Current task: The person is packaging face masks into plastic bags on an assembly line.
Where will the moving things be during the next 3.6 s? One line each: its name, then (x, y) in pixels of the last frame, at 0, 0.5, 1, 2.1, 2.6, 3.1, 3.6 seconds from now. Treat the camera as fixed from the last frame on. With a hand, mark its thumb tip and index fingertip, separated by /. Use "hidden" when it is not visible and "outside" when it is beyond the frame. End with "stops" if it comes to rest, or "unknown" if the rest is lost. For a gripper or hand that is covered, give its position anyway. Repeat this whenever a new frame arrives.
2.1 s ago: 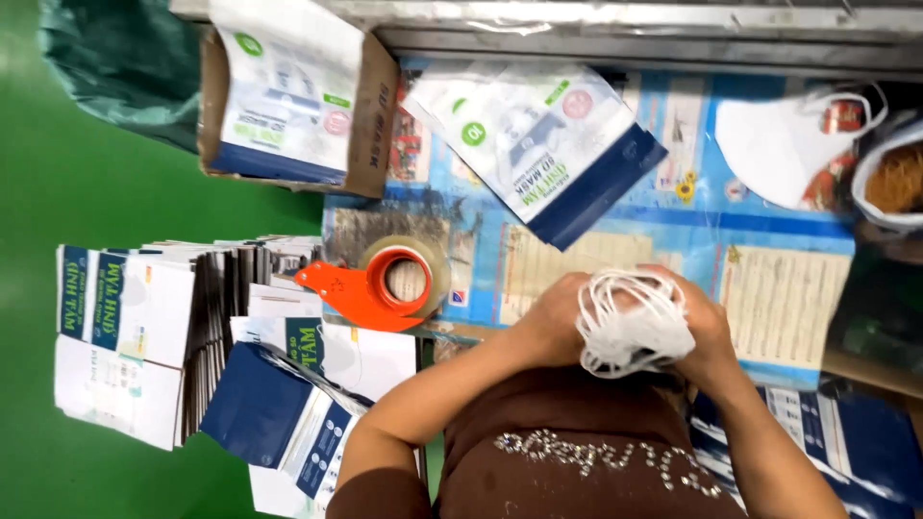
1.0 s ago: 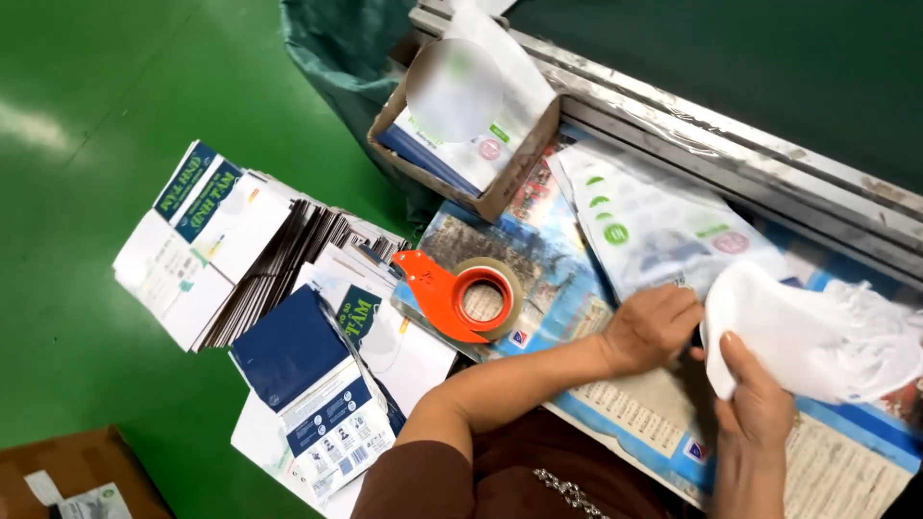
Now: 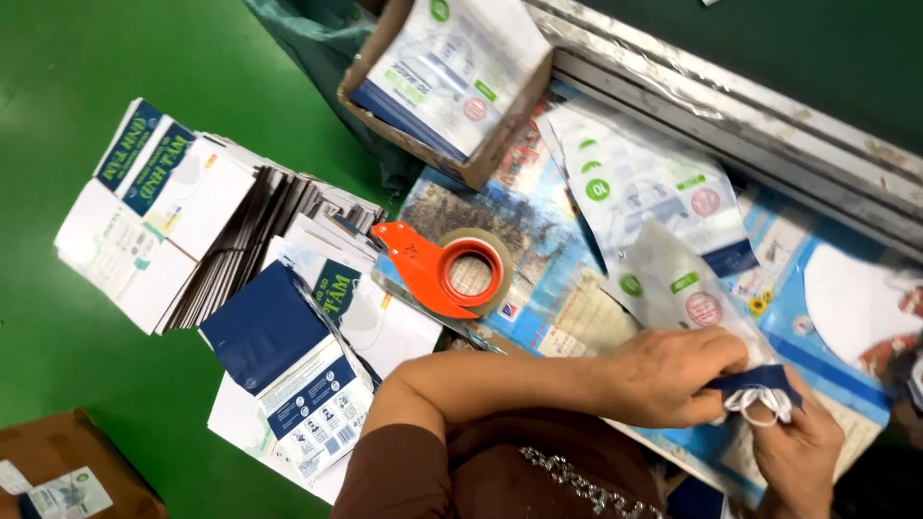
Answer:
white and blue mask bag: (699, 320) (729, 395) (720, 368) outside stops
left hand: (719, 417)/(738, 385) (736, 401)/(752, 358) (724, 350)/(710, 341) (658, 184)/(660, 176) (727, 218)/(728, 211) outside outside
right hand: (722, 401)/(734, 379) (729, 405)/(735, 391) (716, 392)/(724, 398) outside outside outside outside

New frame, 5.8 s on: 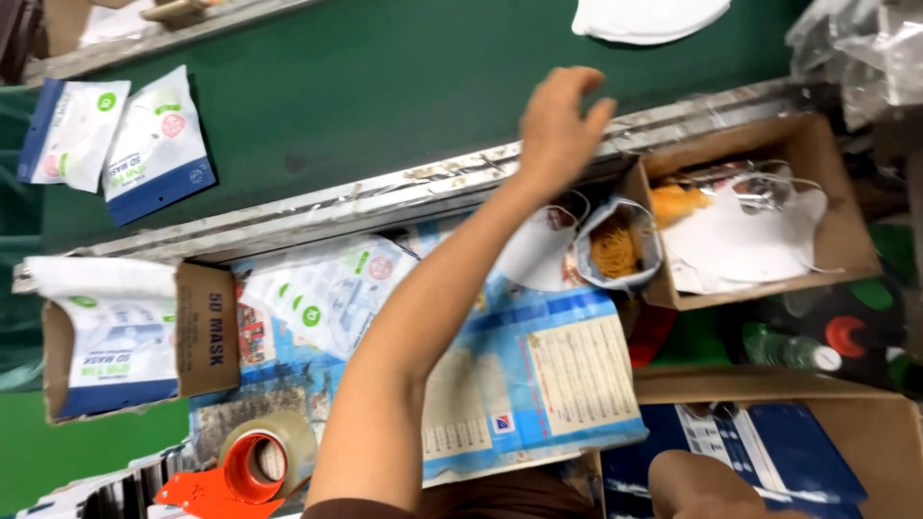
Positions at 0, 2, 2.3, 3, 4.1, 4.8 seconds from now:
stack of white face masks: (649, 17) hidden hidden (343, 394) (425, 400) (457, 412)
left hand: (607, 104)/(596, 80) (525, 346)/(525, 319) (489, 373)/(492, 346) (337, 437)/(298, 353) (434, 448)/(421, 397) (427, 462)/(442, 424)

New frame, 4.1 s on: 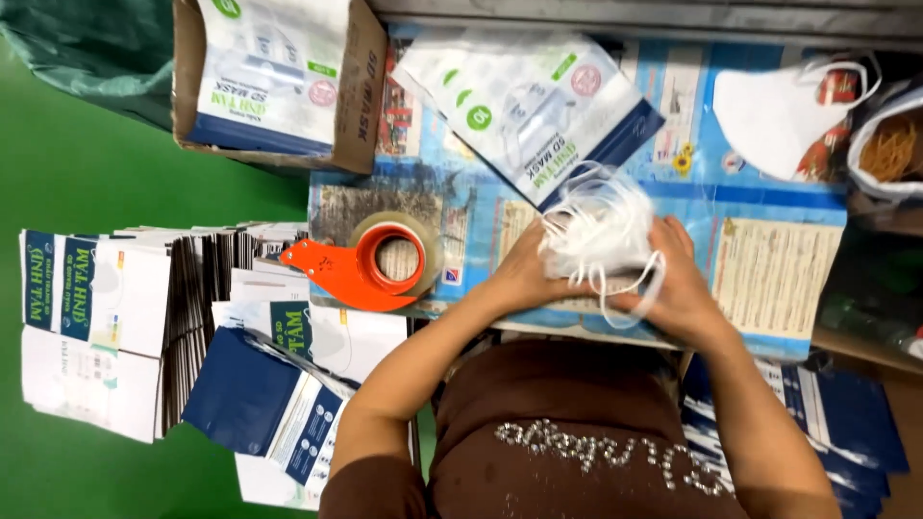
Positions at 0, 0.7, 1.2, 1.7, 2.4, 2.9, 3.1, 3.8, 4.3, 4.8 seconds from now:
stack of white face masks: (598, 238) (660, 256) (616, 321) (709, 210) (644, 184) (667, 233) (719, 234) hidden hidden hidden
white and blue mask bag: (560, 123) (560, 123) (560, 123) (550, 140) (543, 143) (573, 145) (629, 162) (665, 278) (679, 275) (649, 265)
left hand: (598, 290)/(593, 234) (604, 300)/(612, 268) (608, 286)/(627, 260) (580, 205)/(585, 191) (573, 211)/(578, 185) (594, 224)/(590, 205) (632, 246)/(628, 223) (714, 311)/(722, 210) (696, 275)/(700, 251) (652, 229)/(648, 217)
right hand: (624, 297)/(659, 228) (642, 300)/(661, 253) (635, 312)/(621, 267) (659, 218)/(654, 197) (611, 206)/(616, 175) (619, 244)/(620, 218) (656, 239)/(655, 223) (695, 292)/(688, 286) (705, 270)/(715, 263) (693, 288)/(694, 286)

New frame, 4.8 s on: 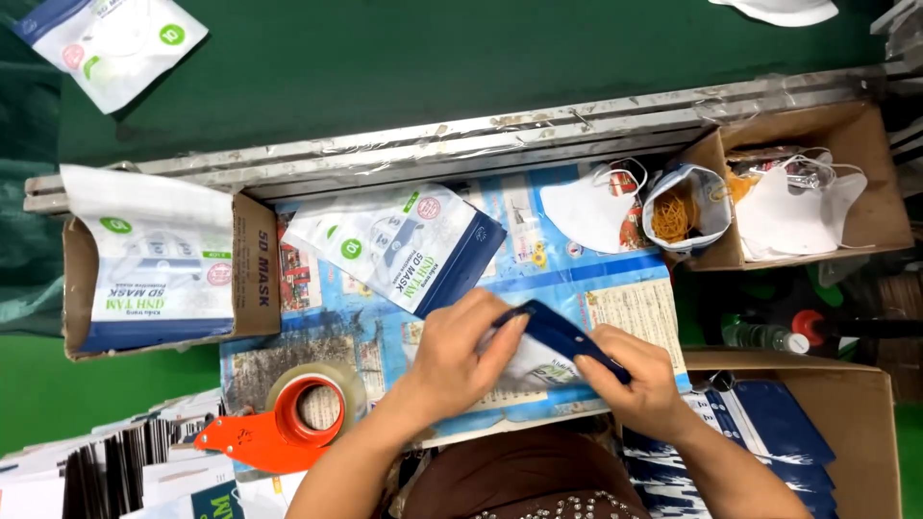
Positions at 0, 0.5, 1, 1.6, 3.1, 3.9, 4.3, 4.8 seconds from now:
white and blue mask bag: (537, 353) (544, 350) (373, 110) (106, 58) stops
stack of white face masks: hidden outside outside outside (555, 286) (554, 356) (547, 380) (580, 302)
white and blue mask bag: (421, 248) (421, 248) (421, 248) (421, 248) (421, 248) (421, 248) (421, 248) (446, 260)
left hand: (521, 327)/(517, 318) (536, 334)/(531, 320) (334, 184)/(337, 175) (521, 306)/(523, 299) (513, 327)/(513, 305) (534, 373)/(529, 345) (512, 356)/(520, 331) (478, 298)/(475, 294)
right hand: (575, 365)/(576, 363) (601, 382)/(604, 367) (632, 313)/(622, 327) (445, 166)/(454, 117) (559, 349)/(560, 291) (542, 364)/(541, 326) (546, 370)/(535, 330) (534, 313)/(534, 294)

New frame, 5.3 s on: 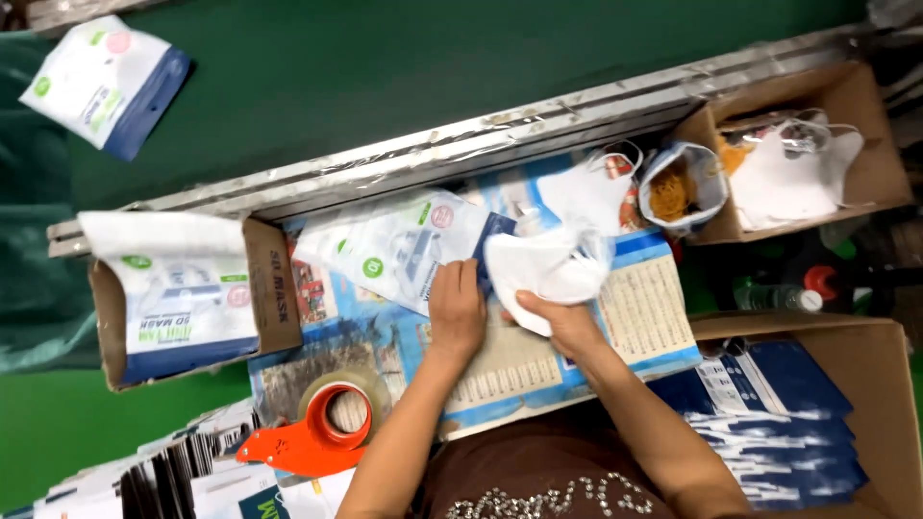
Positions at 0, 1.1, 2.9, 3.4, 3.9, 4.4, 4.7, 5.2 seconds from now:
stack of white face masks: (545, 271) (547, 333) hidden hidden hidden hidden hidden hidden
white and blue mask bag: (433, 252) (506, 311) (506, 408) (487, 401) (424, 264) (88, 39) stops
left hand: (474, 282)/(473, 261) (529, 344)/(522, 320) (573, 361)/(574, 348) (554, 342)/(544, 326) (428, 225)/(422, 217) (546, 294)/(546, 291) (548, 320)/(545, 317) (544, 315)/(542, 313)
right hand: (518, 290)/(519, 262) (543, 336)/(536, 312) unknown

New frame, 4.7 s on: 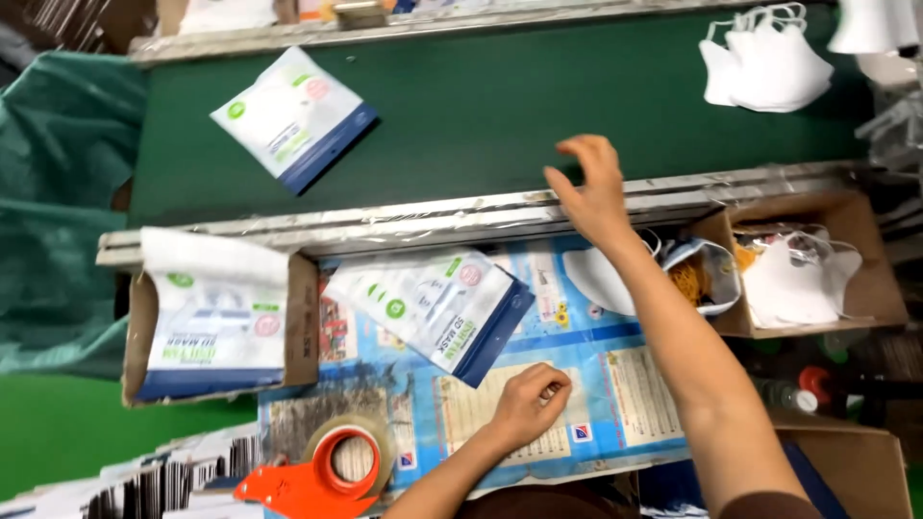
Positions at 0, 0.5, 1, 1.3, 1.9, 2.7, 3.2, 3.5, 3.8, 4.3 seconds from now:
stack of white face masks: (767, 65) (767, 65) (767, 65) (767, 65) (653, 60) (567, 305) (602, 382) (574, 383) (594, 429) (633, 331)
left hand: (569, 391)/(566, 388) (566, 385)/(564, 382) (563, 385)/(561, 383) (561, 386)/(559, 383) (564, 384)/(560, 383) (544, 364)/(527, 316) (566, 406)/(549, 358) (568, 432)/(561, 391) (577, 440)/(578, 403) (515, 360)/(515, 339)
right hand: (550, 177)/(561, 154) (543, 161)/(554, 140) (542, 163)/(552, 146) (543, 163)/(553, 147) (580, 122)/(633, 51) (617, 327)/(614, 295) (611, 418)/(600, 377) (588, 407)/(589, 377) (582, 417)/(580, 374) (593, 347)/(587, 331)

